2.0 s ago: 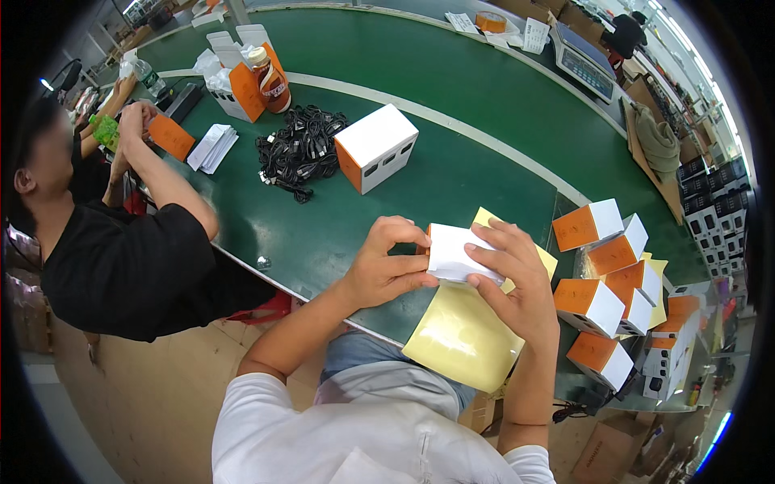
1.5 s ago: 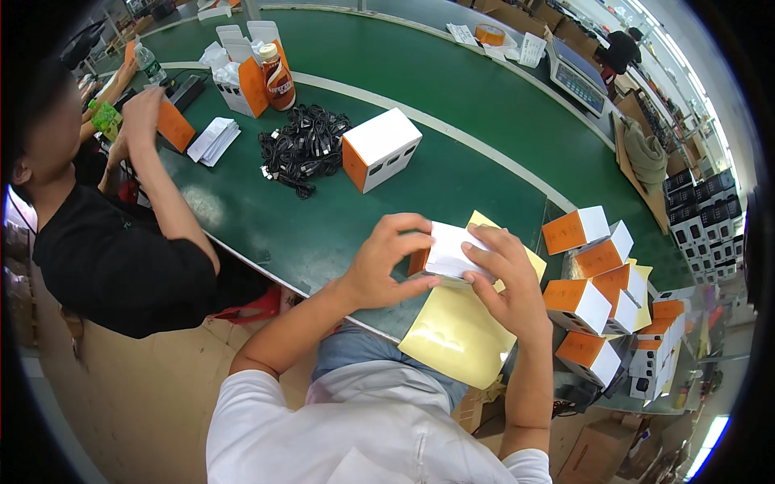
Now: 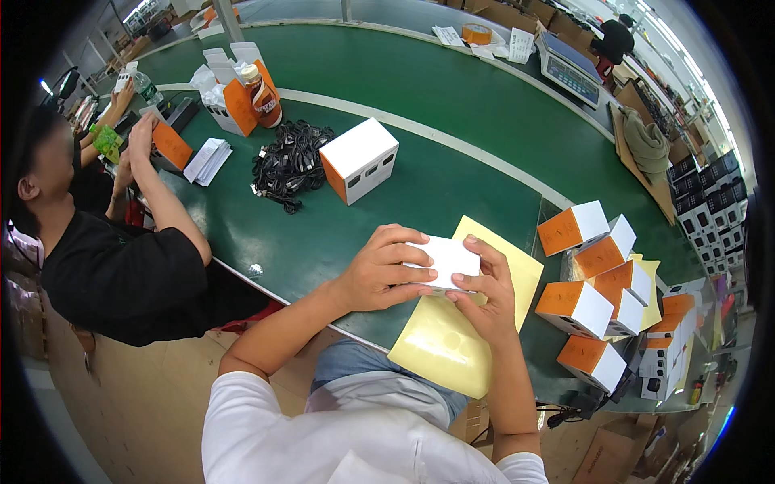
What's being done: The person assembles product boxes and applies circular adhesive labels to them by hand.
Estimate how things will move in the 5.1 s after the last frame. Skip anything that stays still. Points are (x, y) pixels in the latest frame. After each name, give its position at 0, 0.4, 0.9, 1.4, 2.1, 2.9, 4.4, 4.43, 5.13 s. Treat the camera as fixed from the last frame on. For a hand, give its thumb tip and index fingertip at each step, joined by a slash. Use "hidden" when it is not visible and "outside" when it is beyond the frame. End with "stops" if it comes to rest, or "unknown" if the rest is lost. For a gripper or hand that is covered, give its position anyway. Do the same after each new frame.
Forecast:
white and orange product box: (441, 264) (443, 263) (447, 263) (442, 258) (411, 195) stops
left hand: (425, 293)/(435, 276) (415, 293)/(421, 263) (436, 292)/(446, 268) (428, 285)/(446, 248) (444, 333)/(465, 302) (488, 343)/(513, 318) stops
right hand: (448, 295)/(454, 280) (453, 295)/(462, 271) (449, 294)/(472, 272) (456, 286)/(471, 259) (499, 376)/(506, 365) (505, 363)/(508, 352) (509, 368)/(507, 354) (509, 369)/(507, 354) (504, 361)/(508, 354)

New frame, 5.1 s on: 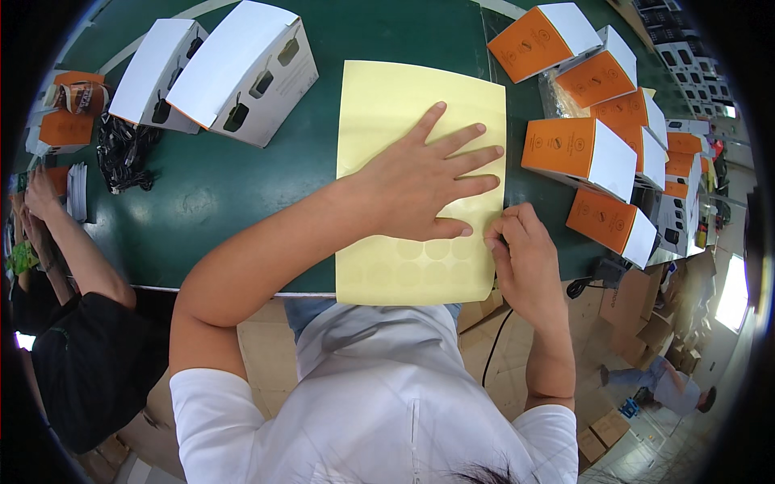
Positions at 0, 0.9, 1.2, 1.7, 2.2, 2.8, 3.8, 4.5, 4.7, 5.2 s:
white and orange product box: (245, 75) (245, 75) (245, 75) (269, 103) (358, 217) (370, 236) (369, 151) (371, 149) (371, 150) (374, 142)
clear round sticker: (489, 235) (495, 202) (473, 190) (479, 195) (404, 205) (401, 191) hidden hidden hidden hidden
left hand: (467, 226)/(493, 182) (481, 225)/(474, 219) (444, 236)/(453, 208) (265, 132)/(237, 81) (358, 245)/(354, 172) (369, 266)/(366, 196) (374, 203)/(369, 188) (375, 181)/(352, 162) (372, 177)/(352, 145) (375, 191)/(375, 179)
right hand: (497, 243)/(500, 235) (500, 218)/(506, 210) (479, 206)/(486, 206) (455, 209)/(476, 194) (420, 221)/(443, 208) (415, 208)/(441, 190) (405, 195)/(404, 179) (394, 177)/(417, 154) (394, 176)/(422, 147) (399, 184)/(394, 166)

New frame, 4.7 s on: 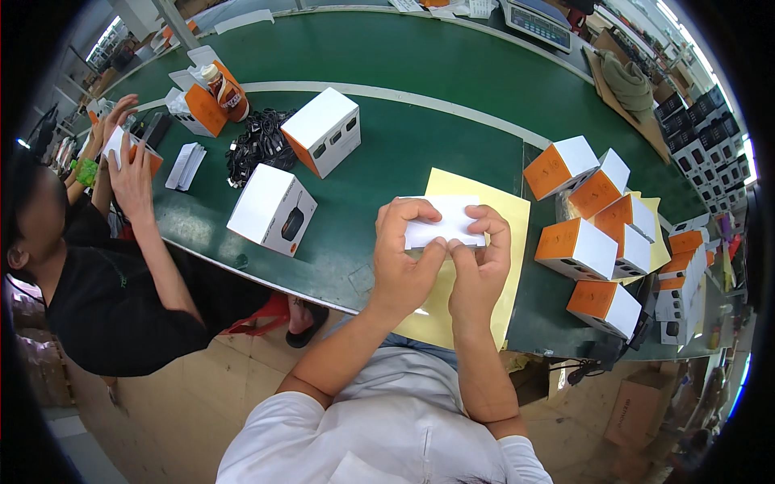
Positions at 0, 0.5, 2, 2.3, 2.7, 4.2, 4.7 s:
white and orange product box: (441, 225) (442, 222) (385, 172) stops
clear round sticker: hidden hidden hidden hidden hidden (502, 327) (510, 311)
left hand: (439, 240)/(434, 215) (438, 250)/(442, 239) (483, 312)/(512, 288) (472, 338)/(513, 293) (471, 337)/(513, 294) unknown
right hand: (451, 243)/(471, 227) (452, 251)/(453, 234) (515, 322)/(516, 314) (503, 330)/(504, 320) (503, 336)/(505, 325) (512, 331)/(509, 326) (520, 312)/(524, 313)

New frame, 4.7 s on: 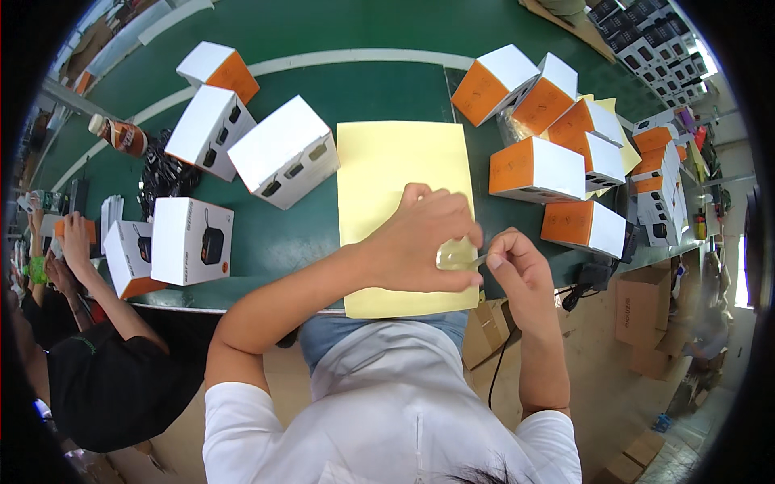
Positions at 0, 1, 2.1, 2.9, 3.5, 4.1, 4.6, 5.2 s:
white and orange product box: (285, 152) (296, 162) (359, 240) (366, 237) (366, 249) (361, 252) (362, 253) (369, 244)
clear round sticker: (477, 261) (483, 244) (408, 252) (430, 280) (407, 267) (394, 269) hidden hidden
left hand: (470, 285)/(475, 247) (298, 169)/(283, 106) (311, 242)/(310, 183) (316, 235)/(321, 185) (315, 245)/(320, 191) (308, 243)/(327, 194) (300, 238)/(329, 195) (314, 232)/(336, 191)
right hand: (489, 259)/(494, 259) (487, 253)/(493, 249) (415, 251)/(421, 252) (433, 278)/(443, 282) (410, 265)/(420, 267) (396, 261)/(425, 240) (376, 267)/(409, 227) (413, 237)/(415, 214)

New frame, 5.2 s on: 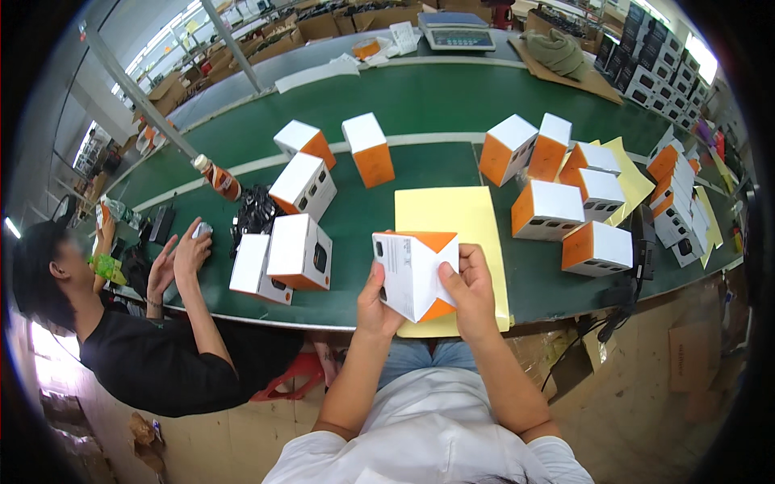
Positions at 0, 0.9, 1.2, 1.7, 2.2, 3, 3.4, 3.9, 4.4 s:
white and orange product box: (415, 275) (511, 156) stops
yellow sticker sheet: (452, 259) (452, 259) (440, 262) (440, 261) (436, 257) stops
left hand: (375, 263)/(393, 239) (485, 158)/(482, 147) (436, 251)/(451, 239) (450, 260)/(468, 249) unknown
right hand: (444, 260)/(448, 248) (513, 290)/(511, 286) (497, 280)/(496, 274) (470, 273)/(460, 265) (479, 274)/(463, 268) (478, 278)/(459, 269) (479, 276)/(460, 267) (465, 269)/(458, 262) (471, 272)/(463, 266)

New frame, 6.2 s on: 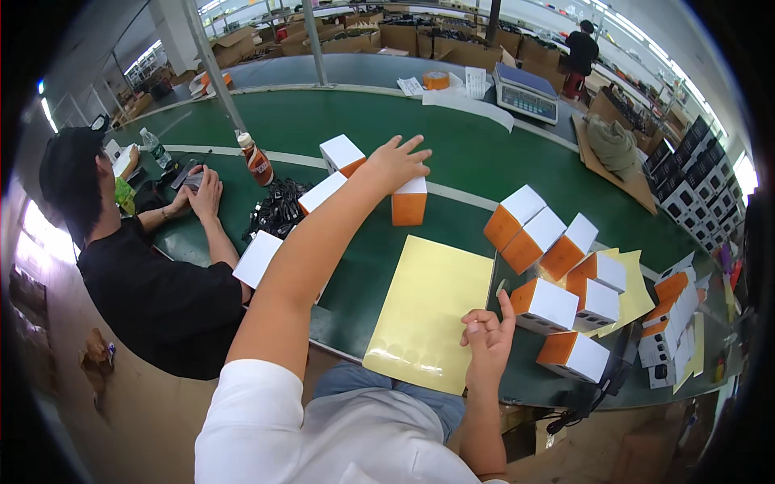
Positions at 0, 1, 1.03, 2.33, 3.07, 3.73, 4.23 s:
white and orange product box: (409, 197) (433, 318) (433, 318) (426, 317) (428, 320) (421, 326) (427, 318)
clear round sticker: (501, 287) (479, 331) (471, 330) (435, 309) (434, 305) hidden hidden
left hand: (395, 180)/(425, 170) (422, 318)/(429, 296) (422, 318)/(428, 297) (420, 320)/(423, 294) (419, 324)/(423, 299) (410, 326)/(415, 302) (416, 330)/(419, 307)
right hand: (472, 321)/(503, 292) (479, 342)/(503, 323) (473, 344)/(490, 329) (442, 314)/(446, 311) (440, 309)/(453, 303) (429, 321)/(439, 301) (446, 310)/(442, 300)

